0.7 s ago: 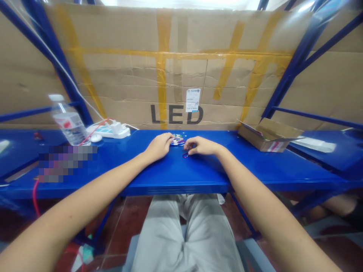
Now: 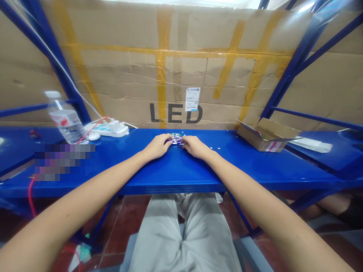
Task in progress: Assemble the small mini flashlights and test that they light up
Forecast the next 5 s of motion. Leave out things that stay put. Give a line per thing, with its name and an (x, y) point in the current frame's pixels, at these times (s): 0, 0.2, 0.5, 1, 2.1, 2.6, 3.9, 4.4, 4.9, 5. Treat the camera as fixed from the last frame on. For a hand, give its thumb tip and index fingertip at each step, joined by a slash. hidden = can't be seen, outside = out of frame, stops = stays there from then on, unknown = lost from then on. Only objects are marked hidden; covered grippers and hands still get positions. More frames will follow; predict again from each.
left hand: (172, 141)/(174, 142) (173, 142)/(176, 143) (174, 143)/(178, 144) (174, 144)/(178, 144) (169, 145)/(171, 142) (174, 142)/(174, 140) (163, 124)/(177, 136) (163, 129)/(173, 137) stops
right hand: (184, 145)/(181, 146) (182, 145)/(180, 148) (182, 144)/(179, 148) (182, 145)/(177, 148) (184, 144)/(180, 145) (179, 142)/(173, 141) (173, 148)/(173, 147) (170, 148)/(171, 145) stops

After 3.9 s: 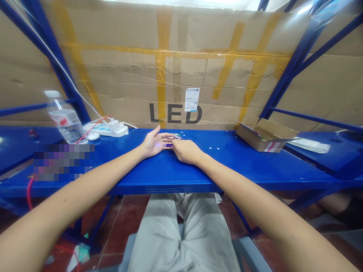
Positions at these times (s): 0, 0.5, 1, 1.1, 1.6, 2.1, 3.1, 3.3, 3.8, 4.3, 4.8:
left hand: (162, 124)/(176, 136) (162, 129)/(172, 137) (163, 131)/(172, 139) (163, 131)/(172, 139) (163, 130)/(173, 138) (164, 130)/(173, 137) (163, 129)/(173, 138) stops

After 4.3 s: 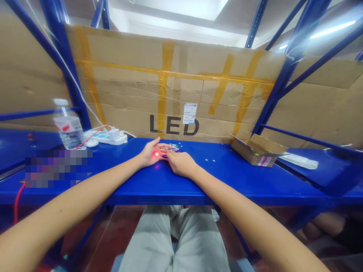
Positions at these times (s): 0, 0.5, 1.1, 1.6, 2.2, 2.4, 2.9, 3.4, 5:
purple mini flashlight: (166, 156) (165, 156) (166, 156) (171, 150) (170, 155) (170, 155) (168, 155) (168, 155) hidden
left hand: (160, 137)/(171, 147) (160, 137)/(171, 147) (160, 137)/(171, 147) (171, 151)/(170, 152) (164, 157)/(161, 158) (163, 158)/(159, 158) (150, 152)/(147, 154) (150, 153)/(147, 154) (181, 148)/(183, 149)
right hand: (168, 159)/(166, 154) (168, 158)/(166, 154) (168, 159)/(168, 157) (173, 153)/(173, 150) (178, 157)/(176, 155) (179, 155)/(178, 154) (194, 153)/(192, 152) (194, 153)/(191, 153) (189, 151)/(188, 153)

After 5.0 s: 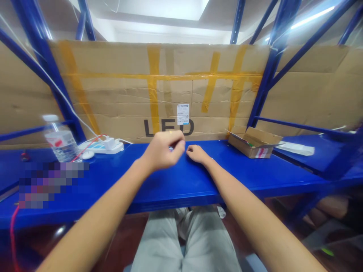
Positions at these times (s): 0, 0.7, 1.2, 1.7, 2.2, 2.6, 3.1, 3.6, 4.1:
flashlight end cap with key clip: hidden hidden hidden hidden hidden hidden hidden (176, 147) (178, 157)
left hand: (176, 150)/(178, 152) (166, 159)/(167, 160) (172, 157)/(173, 157) (174, 151)/(174, 151) (173, 153)/(171, 157) (173, 151)/(170, 152) (174, 151)/(172, 157) (173, 148)/(172, 151) (167, 161)/(168, 163)
right hand: (187, 152)/(186, 154) (179, 158)/(183, 157) (182, 148)/(181, 150) (174, 152)/(179, 153) (177, 152)/(175, 155) (176, 148)/(172, 150) (177, 151)/(173, 153) (177, 148)/(174, 149) (181, 158)/(178, 160)

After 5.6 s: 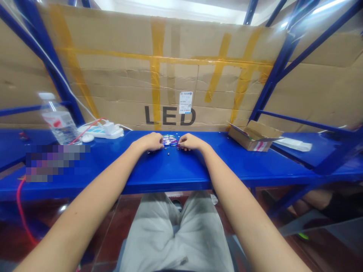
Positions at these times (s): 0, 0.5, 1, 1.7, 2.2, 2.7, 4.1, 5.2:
purple mini flashlight: (162, 141) (174, 137) (174, 135) (174, 135) (174, 135) (174, 136) hidden hidden
flashlight end cap with key clip: (179, 146) (179, 140) (180, 138) (179, 137) (180, 137) (179, 140) (185, 154) hidden
left hand: (163, 147)/(161, 146) (178, 140)/(173, 137) (177, 136)/(175, 134) (176, 133)/(173, 132) (176, 134)/(175, 133) (177, 136)/(174, 136) (180, 148)/(182, 145) (172, 155)/(171, 154)
right hand: (180, 147)/(179, 148) (175, 138)/(178, 134) (176, 132)/(178, 131) (176, 132)/(178, 131) (177, 132)/(178, 135) (174, 136)/(177, 137) (189, 153)/(187, 149) (175, 145)/(172, 147)

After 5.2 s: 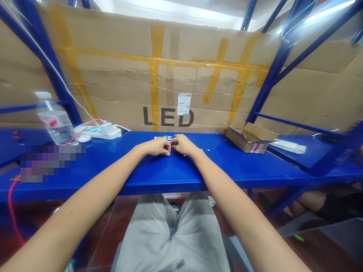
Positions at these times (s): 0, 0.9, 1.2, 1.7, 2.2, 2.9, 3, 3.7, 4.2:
left hand: (170, 156)/(169, 155) (161, 149)/(164, 150) (162, 149)/(163, 151) (162, 148)/(165, 150) (165, 147)/(167, 146) (151, 150)/(149, 148) (153, 146)/(151, 145) (163, 139)/(165, 138) (161, 138)/(162, 140)
right hand: (173, 146)/(170, 148) (174, 150)/(171, 151) (172, 146)/(171, 148) (176, 146)/(171, 147) (173, 147)/(169, 145) (178, 145)/(174, 145) (174, 146)/(171, 146) (174, 139)/(171, 137) (171, 140)/(168, 142)

